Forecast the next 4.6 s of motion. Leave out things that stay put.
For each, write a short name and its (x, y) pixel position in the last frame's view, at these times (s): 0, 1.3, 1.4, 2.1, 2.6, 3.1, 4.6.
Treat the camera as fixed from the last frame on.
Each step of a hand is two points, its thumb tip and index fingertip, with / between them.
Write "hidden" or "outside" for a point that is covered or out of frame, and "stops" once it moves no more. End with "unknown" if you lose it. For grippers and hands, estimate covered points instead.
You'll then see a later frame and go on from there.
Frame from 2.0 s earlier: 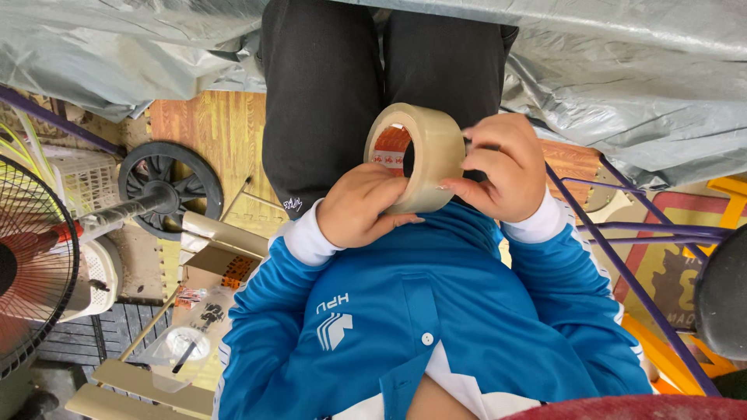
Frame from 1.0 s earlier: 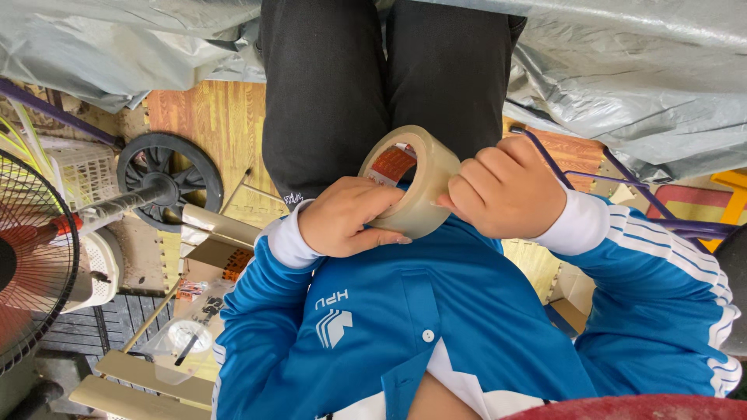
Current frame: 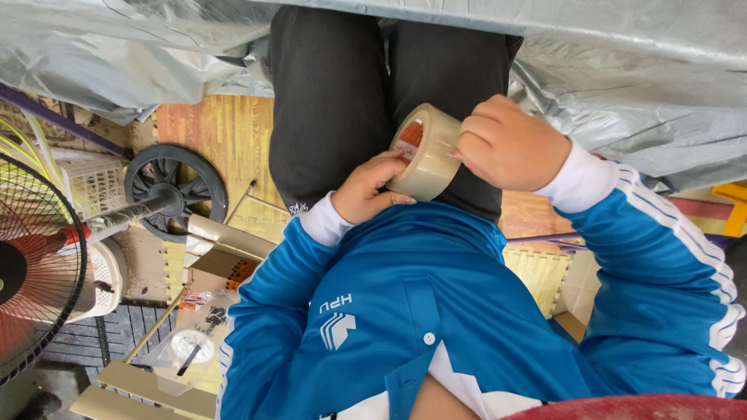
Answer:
roll of clear packing tape: (425, 153) (404, 155) (403, 155) (403, 154) (399, 150) stops
black-handled scissors: hidden hidden hidden outside outside (488, 133) outside
left hand: (414, 206)/(418, 178) (410, 159)/(412, 153) (406, 159)/(409, 153) (406, 156)/(405, 152) (399, 153)/(399, 145) (401, 139)/(402, 131) (332, 95)/(348, 80)

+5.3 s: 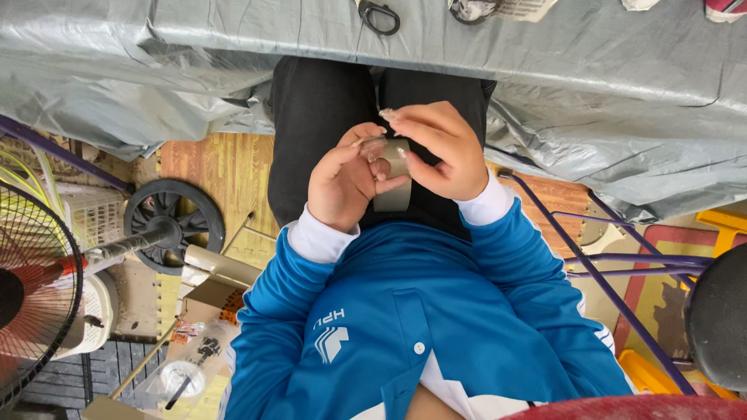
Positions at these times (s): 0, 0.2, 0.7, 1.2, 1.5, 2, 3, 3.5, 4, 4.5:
newspaper-wrapped bottle: (490, 9) (490, 9) (490, 9) (490, 9) outside outside outside outside outside outside
small piece of clear tape: (376, 145) (389, 152) (504, 124) hidden hidden hidden (503, 39) hidden hidden hidden
left hand: (355, 143)/(380, 128) (373, 152)/(397, 135) (326, 136)/(353, 111) (449, 43)/outside (483, 38)/outside (499, 66)/outside unknown
right hand: (399, 154)/(390, 122) (393, 162)/(401, 125) (496, 121)/(510, 113) unknown

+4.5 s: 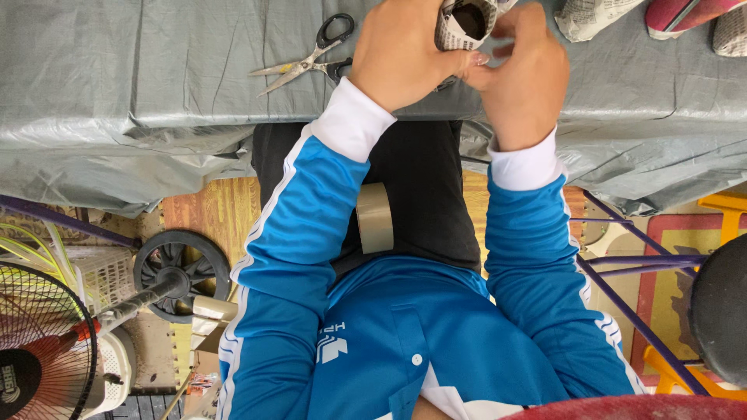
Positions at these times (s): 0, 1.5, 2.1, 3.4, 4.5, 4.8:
newspaper-wrapped bottle: (463, 35) (459, 40) (460, 49) (458, 63) hidden hidden
left hand: (479, 62)/(459, 4) (441, 57)/outside (446, 40)/(468, 3) (353, 163)/(339, 130) (402, 259)/(398, 240) (391, 261)/(392, 242)
right hand: (455, 55)/(502, 16) (467, 59)/(475, 35) (453, 73)/(457, 40) (451, 157)/(459, 124) (405, 241)/(406, 206) (406, 227)/(407, 226)

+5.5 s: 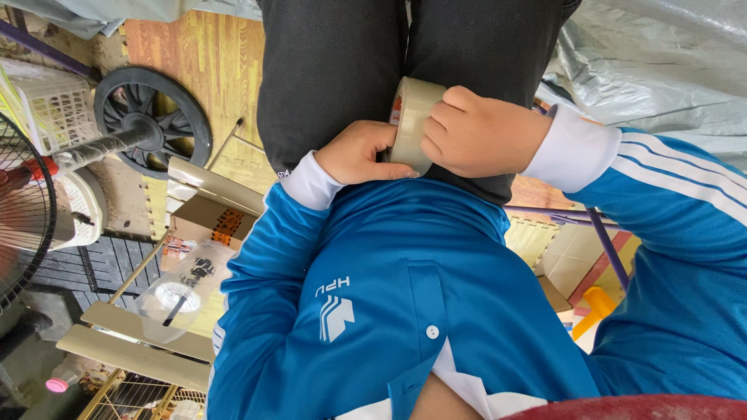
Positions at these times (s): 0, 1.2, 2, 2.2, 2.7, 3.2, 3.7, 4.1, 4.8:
left hand: (408, 177)/(410, 157) (408, 161)/(419, 141) (423, 176)/(427, 152) (435, 190)/(431, 162) (434, 182)/(425, 157) (437, 176)/(431, 152) (429, 171)/(423, 150) (429, 172)/(418, 154) (434, 172)/(432, 148)
right hand: (437, 138)/(449, 131) (442, 130)/(448, 125) (457, 153)/(470, 131) (443, 177)/(454, 121) (437, 144)/(430, 109) (438, 142)/(458, 132) (437, 133)/(447, 128) (440, 134)/(450, 128) (508, 88)/(525, 78)

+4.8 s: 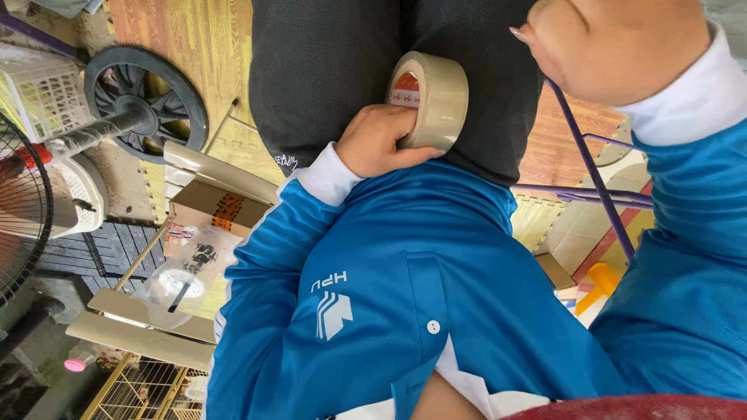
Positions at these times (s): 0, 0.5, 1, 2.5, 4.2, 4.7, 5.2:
roll of clear packing tape: (427, 102) (426, 101) (425, 99) (428, 100) (413, 117) (409, 114) (403, 110)
left hand: (436, 154)/(434, 129) (436, 151)/(427, 128) (437, 146)/(423, 128) (436, 151)/(412, 110) (422, 85)/(419, 79) (416, 85)/(412, 78) (412, 84)/(405, 78)
right hand: (515, 63)/(533, 50) (440, 125)/(462, 103) (444, 113)/(448, 101) (468, 78)/(471, 71) unknown

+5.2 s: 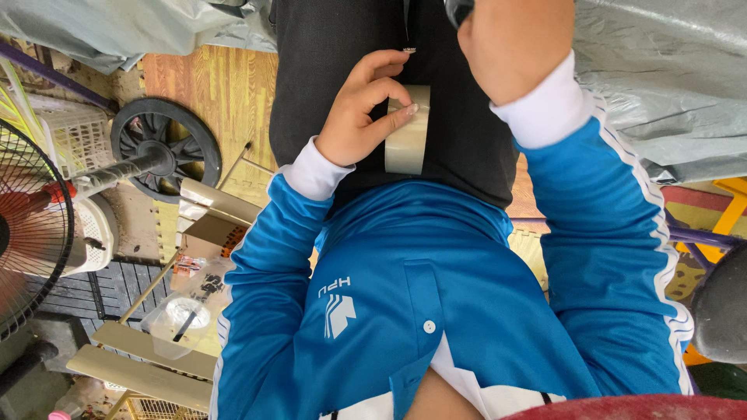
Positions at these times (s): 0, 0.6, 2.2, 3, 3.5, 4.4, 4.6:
black-handled scissors: (458, 10) (496, 99) hidden outside stops
small piece of clear tape: hidden hidden (330, 34) (730, 51) (640, 5) outside outside
left hand: (413, 113)/(406, 108) (408, 97)/(400, 95) (321, 37)/(318, 15) (416, 94)/(422, 48) outside outside outside
right hand: (470, 24)/outside (533, 135)/(543, 76) unknown

